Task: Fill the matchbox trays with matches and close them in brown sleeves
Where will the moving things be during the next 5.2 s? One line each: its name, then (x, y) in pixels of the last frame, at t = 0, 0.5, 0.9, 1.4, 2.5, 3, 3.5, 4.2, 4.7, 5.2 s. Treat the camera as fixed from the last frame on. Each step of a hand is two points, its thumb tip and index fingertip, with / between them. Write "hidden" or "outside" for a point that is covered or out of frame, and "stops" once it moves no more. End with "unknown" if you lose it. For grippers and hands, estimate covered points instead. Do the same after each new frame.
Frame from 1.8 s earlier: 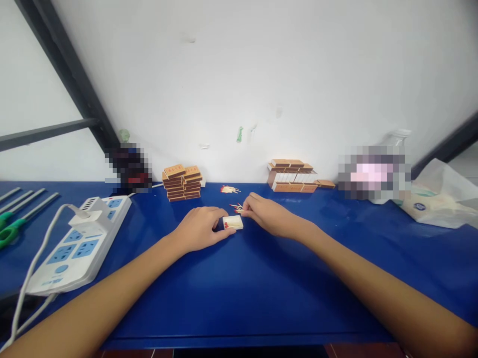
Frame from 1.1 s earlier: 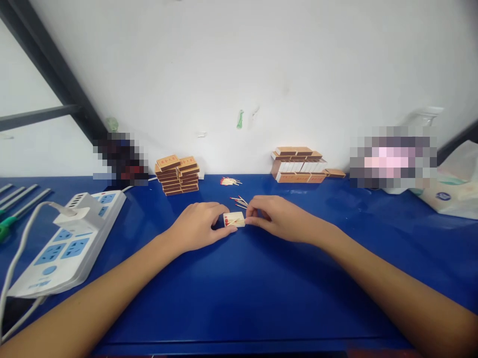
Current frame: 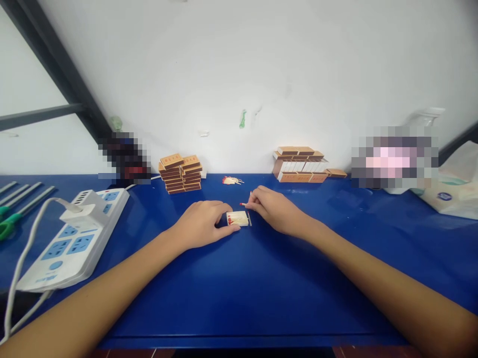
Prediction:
small bunch of red-tipped matches: (246, 205) (246, 208) (247, 209) (252, 211) (255, 195) (255, 196) (239, 208) (238, 217) stops
right hand: (246, 204)/(252, 209) (250, 216)/(250, 218) (251, 217)/(255, 220) (254, 218)/(262, 222) (257, 195)/(261, 200) (254, 196)/(261, 199) (245, 208)/(247, 211) (243, 218)/(245, 222) (245, 215)/(247, 219) (245, 216)/(252, 220)

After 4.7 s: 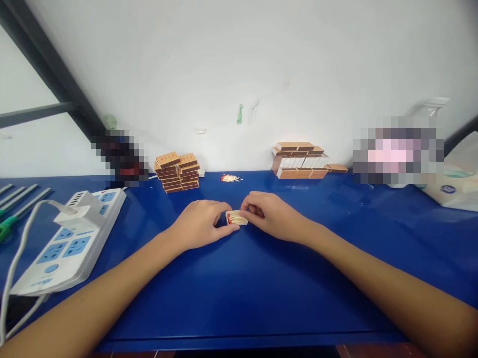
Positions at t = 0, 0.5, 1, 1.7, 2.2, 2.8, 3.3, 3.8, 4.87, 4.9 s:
white matchbox tray: (237, 218) (236, 217) (237, 217) (238, 220) (237, 219) (236, 217) (236, 217) (231, 201) hidden hidden
brown matchbox sleeve: (338, 168) (338, 168) (338, 168) (338, 168) (338, 168) (336, 167) (333, 162) (253, 187) (230, 196) (224, 191)
small bunch of red-tipped matches: (238, 216) (236, 215) (236, 214) (238, 219) (237, 218) (236, 216) (236, 216) (231, 200) hidden hidden
left hand: (238, 226)/(231, 220) (238, 225)/(230, 219) (239, 226)/(229, 220) (239, 228)/(232, 220) (238, 227)/(232, 218) (237, 225)/(232, 216) (237, 225)/(232, 216) (233, 211)/(225, 196) (228, 206)/(221, 191) (224, 200)/(217, 186)
right hand: (243, 213)/(246, 216) (243, 214)/(250, 218) (241, 214)/(243, 218) (243, 214)/(243, 215) (248, 203)/(249, 205) (327, 165)/(328, 169) (332, 160)/(334, 165) (256, 183)/(264, 194) (248, 203)/(241, 183) (249, 200)/(244, 181)

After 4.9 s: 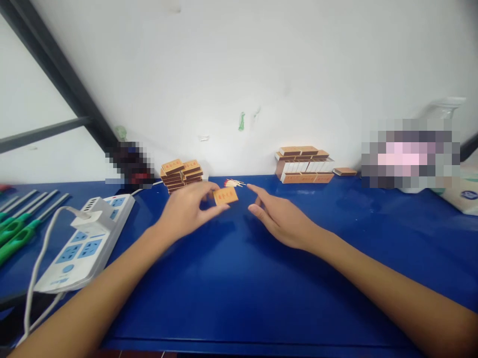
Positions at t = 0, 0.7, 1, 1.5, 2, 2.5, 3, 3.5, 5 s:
brown matchbox sleeve: (226, 196) (174, 164) stops
white matchbox tray: (205, 177) (205, 177) (205, 177) (206, 172) (229, 215) (229, 217) (237, 228) (240, 231) (243, 233)
bunch of red-tipped matches: (234, 183) (234, 183) (234, 183) (234, 183) (234, 183) (229, 185) (245, 209) (247, 211) (243, 217)
left hand: (225, 205)/(219, 191) (191, 166)/(182, 153) (235, 222)/(222, 225) (220, 211)/(211, 216) (226, 223)/(219, 217) (229, 227)/(221, 218) (234, 237)/(229, 225) (236, 240)/(234, 228) (239, 243)/(233, 230)
right hand: (250, 206)/(245, 186) (255, 200)/(254, 197) (234, 192)/(232, 192) (214, 175)/(214, 175) (230, 195)/(232, 192) (228, 188)/(232, 188) (249, 207)/(249, 203) (257, 208)/(260, 211) (251, 226)/(255, 234)

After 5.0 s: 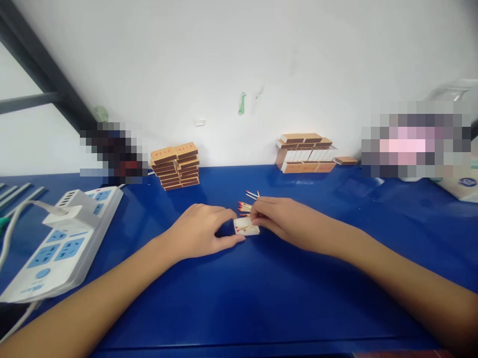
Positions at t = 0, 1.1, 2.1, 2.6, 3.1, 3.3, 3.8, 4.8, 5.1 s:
bunch of red-tipped matches: (246, 209) (248, 208) (246, 208) (246, 208) (247, 208) (246, 210) (251, 211) (246, 227) (246, 227)
right hand: (255, 218)/(259, 227) (258, 212)/(263, 217) (251, 224)/(256, 232) (254, 225)/(260, 234) (247, 213)/(249, 209) (247, 210)/(254, 212) (251, 210)/(262, 215) (252, 222)/(257, 228) (254, 215)/(256, 219)

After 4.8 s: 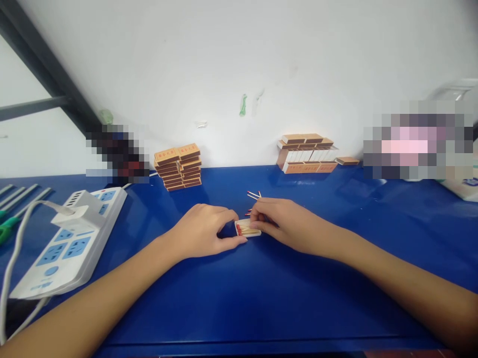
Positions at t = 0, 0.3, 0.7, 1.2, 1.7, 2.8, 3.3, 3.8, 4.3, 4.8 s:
right hand: (254, 223)/(258, 228) (256, 215)/(258, 219) (254, 210)/(259, 215) (255, 210)/(260, 215) (256, 211)/(260, 219) (259, 226)/(265, 228) (256, 218)/(261, 222) (267, 204)/(272, 207) (252, 209)/(262, 217) (264, 201)/(270, 206)

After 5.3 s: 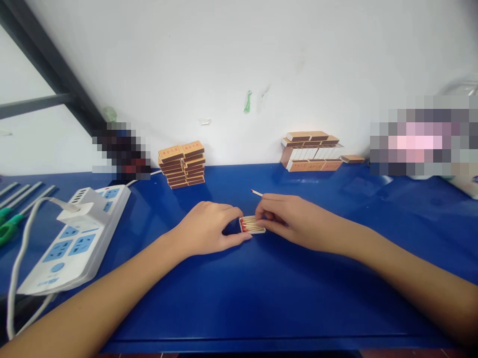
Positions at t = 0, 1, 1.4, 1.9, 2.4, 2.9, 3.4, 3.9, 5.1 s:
white matchbox tray: (252, 225) (252, 224) (253, 224) (253, 224) (251, 222) (251, 222) (249, 218) (249, 219) (247, 204)
brown matchbox sleeve: (353, 158) (353, 158) (353, 158) (353, 158) (353, 158) (353, 158) (352, 157) (352, 157) (366, 112)
bunch of red-tipped matches: (252, 224) (252, 224) (253, 223) (253, 223) (251, 221) (250, 221) (249, 217) (249, 217) (247, 203)
left hand: (249, 235)/(239, 224) (249, 234)/(242, 222) (250, 235)/(242, 223) (250, 235)/(242, 223) (249, 233)/(240, 221) (248, 232)/(239, 222) (247, 229)/(241, 218) (246, 228)/(241, 216) (243, 214)/(235, 204)
right hand: (261, 220)/(265, 226) (265, 197)/(271, 201) (261, 198)/(267, 200) (269, 199)/(257, 199) (265, 198)/(269, 204) (257, 216)/(256, 218) (309, 152)/(308, 155) (341, 159)/(354, 159) (345, 131)/(379, 111)

